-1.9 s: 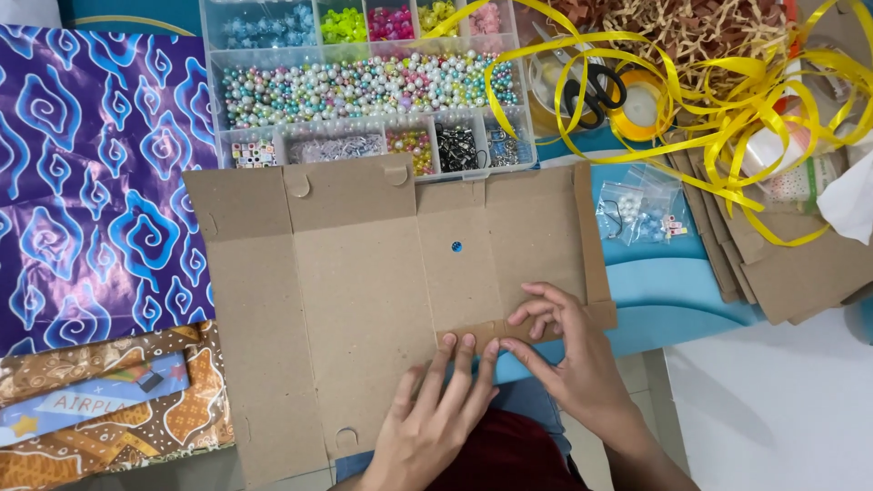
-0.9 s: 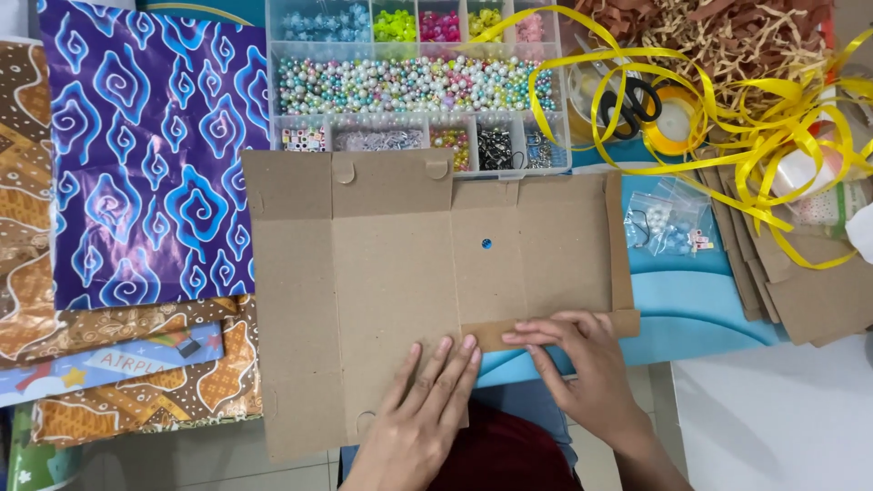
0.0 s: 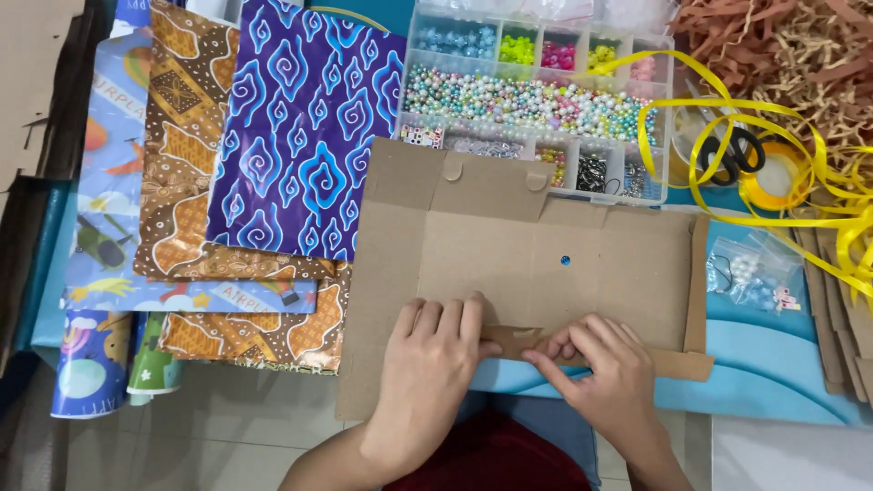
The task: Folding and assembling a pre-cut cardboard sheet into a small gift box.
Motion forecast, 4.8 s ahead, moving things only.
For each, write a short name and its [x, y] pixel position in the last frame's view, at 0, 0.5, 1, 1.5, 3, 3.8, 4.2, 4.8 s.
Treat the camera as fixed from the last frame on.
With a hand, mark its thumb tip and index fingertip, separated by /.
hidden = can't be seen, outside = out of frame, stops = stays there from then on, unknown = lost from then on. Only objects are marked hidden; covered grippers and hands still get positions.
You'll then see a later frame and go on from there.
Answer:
pre-cut brown cardboard box sheet: [521, 276] [524, 273] [523, 276] [521, 274] [519, 280] [518, 282] [520, 288] [531, 303]
left hand: [500, 344]/[471, 303] [519, 402]/[523, 344] [478, 388]/[456, 333] [404, 392]/[418, 342] [396, 393]/[383, 335] [368, 243]/[377, 172] [368, 237]/[391, 203] [475, 303]/[423, 234]
right hand: [525, 351]/[558, 363] [532, 337]/[551, 353] [522, 345]/[550, 353] [532, 355]/[495, 333] [513, 379]/[491, 348] [483, 380]/[513, 368] stops

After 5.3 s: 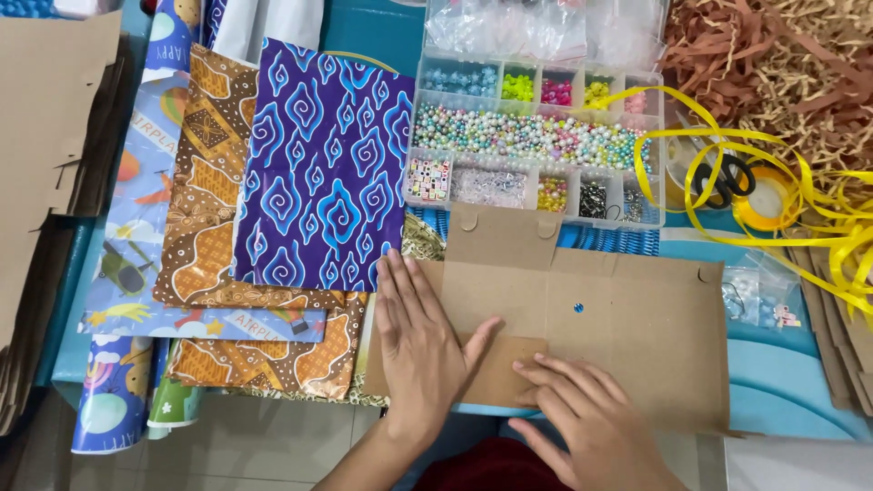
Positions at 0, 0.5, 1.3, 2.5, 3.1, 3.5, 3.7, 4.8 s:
left hand: [498, 316]/[407, 256] [461, 309]/[410, 258] [534, 338]/[522, 276] [576, 343]/[546, 280] [570, 341]/[561, 282] stops
right hand: [512, 416]/[527, 397] [527, 275]/[531, 207] [544, 342]/[542, 304] [606, 289]/[595, 244] [545, 354]/[561, 276] [563, 339]/[604, 264] [606, 305]/[636, 246] [606, 334]/[631, 273]

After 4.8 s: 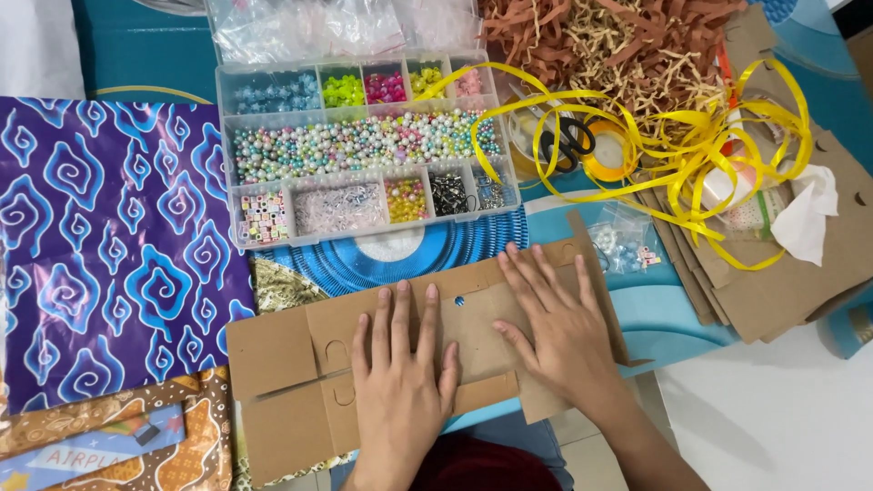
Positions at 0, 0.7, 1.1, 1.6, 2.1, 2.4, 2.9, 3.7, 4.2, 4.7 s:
left hand: [455, 344]/[432, 288] [454, 346]/[433, 288] [453, 345]/[430, 289] [452, 345]/[431, 288] [454, 345]/[431, 289] [453, 346]/[431, 289] [458, 347]/[431, 289] [281, 450]/[268, 423] [267, 460]/[249, 435] [277, 480]/[289, 466]
right hand: [490, 325]/[496, 259] [541, 300]/[550, 249] [604, 279]/[601, 235] [590, 267]/[568, 253] [586, 269]/[590, 231] [594, 255]/[586, 219] [543, 359]/[515, 323] [512, 416]/[502, 383] [391, 425]/[383, 393] [380, 458]/[382, 464]

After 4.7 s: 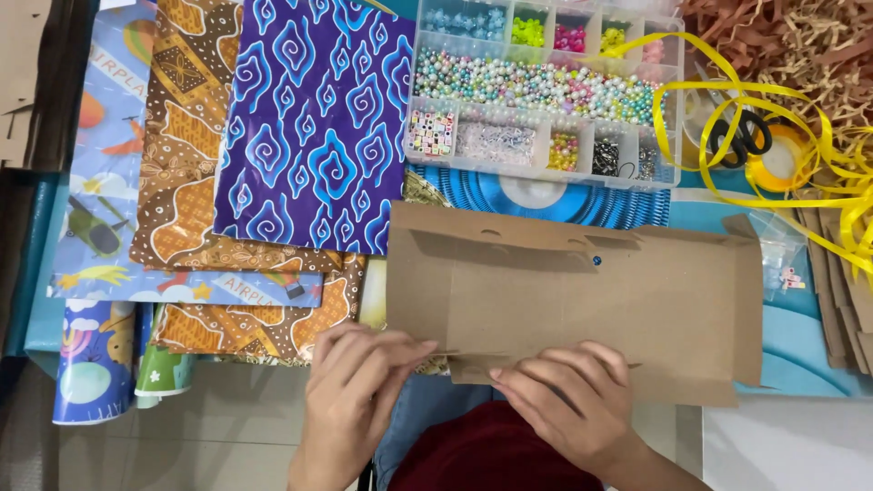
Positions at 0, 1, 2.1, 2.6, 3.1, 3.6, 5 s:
pre-cut brown cardboard box sheet: [573, 300] [597, 296] [597, 308] [613, 299] [637, 291] [639, 289] [643, 283]
left hand: [415, 356]/[427, 348] [383, 289]/[408, 273] [371, 412]/[424, 357] [452, 352]/[453, 343] [491, 357]/[517, 344] [505, 359]/[504, 357] [521, 359]/[512, 359]
right hand: [497, 372]/[501, 376] [561, 303]/[553, 262] [518, 459]/[516, 411] [536, 377]/[528, 370] [526, 368]/[525, 370] [523, 379]/[518, 386] [517, 374]/[520, 378]

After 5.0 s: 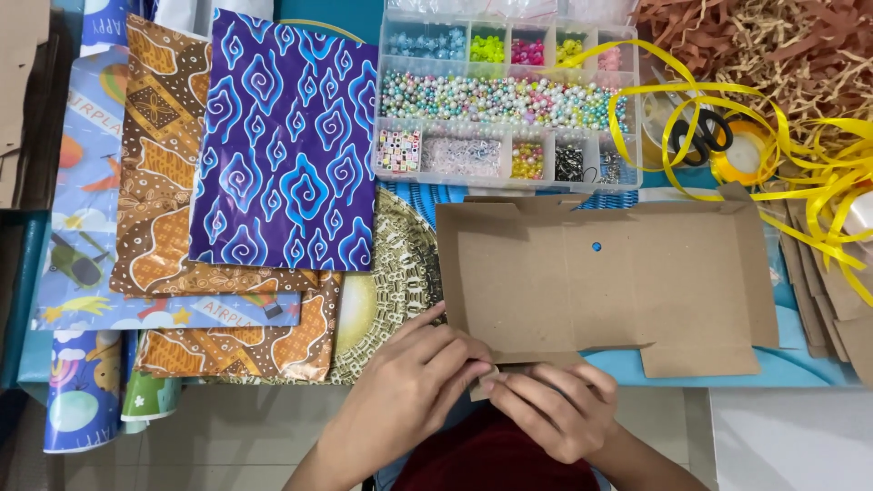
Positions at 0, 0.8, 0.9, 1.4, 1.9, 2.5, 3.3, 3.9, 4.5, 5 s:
left hand: [487, 365]/[480, 366] [486, 370]/[474, 370] [486, 373]/[473, 374] [483, 367]/[473, 367] [479, 364]/[484, 365] [476, 369]/[499, 354] [456, 354]/[476, 355] [493, 362]/[495, 354] [501, 386]/[486, 356] [464, 350]/[477, 352]
right hand: [490, 381]/[494, 385] [494, 374]/[497, 381] [493, 373]/[497, 380] [494, 375]/[496, 380] [494, 373]/[499, 385] [497, 375]/[495, 381] [497, 374]/[497, 377] [499, 371]/[500, 383] [505, 368]/[514, 363] [514, 349]/[518, 350]

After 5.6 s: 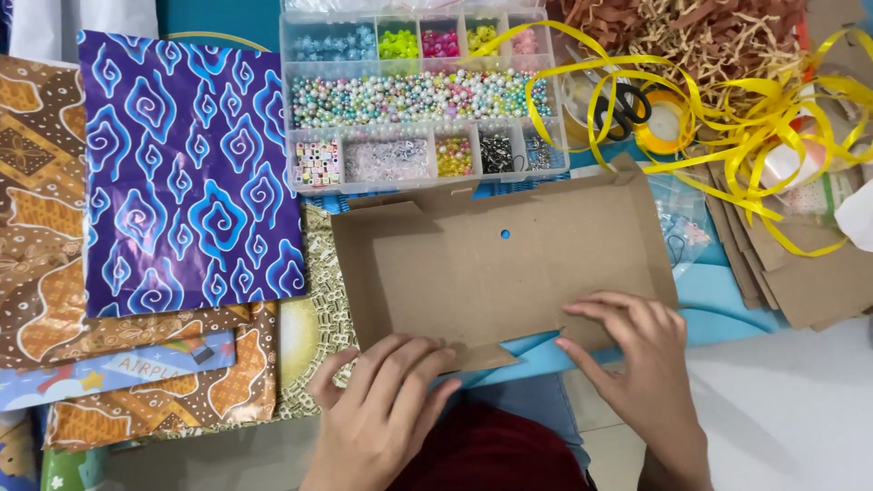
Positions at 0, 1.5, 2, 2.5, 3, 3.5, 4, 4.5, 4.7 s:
pre-cut brown cardboard box sheet: [505, 270] [495, 270] [490, 270] [487, 271] [481, 270] [482, 272] [476, 274] stops
left hand: [459, 371]/[442, 358] [497, 356]/[474, 370] [489, 358]/[500, 351] [498, 367]/[488, 365] [483, 351]/[475, 349] [487, 356]/[482, 352] [483, 347]/[475, 348] stops
right hand: [559, 345]/[565, 312] [508, 357]/[518, 363] [503, 391]/[521, 384] [543, 361]/[529, 360] [508, 366]/[502, 359] [494, 367]/[502, 372] [492, 368]/[500, 380] [493, 370]/[506, 388] [490, 368]/[507, 391]

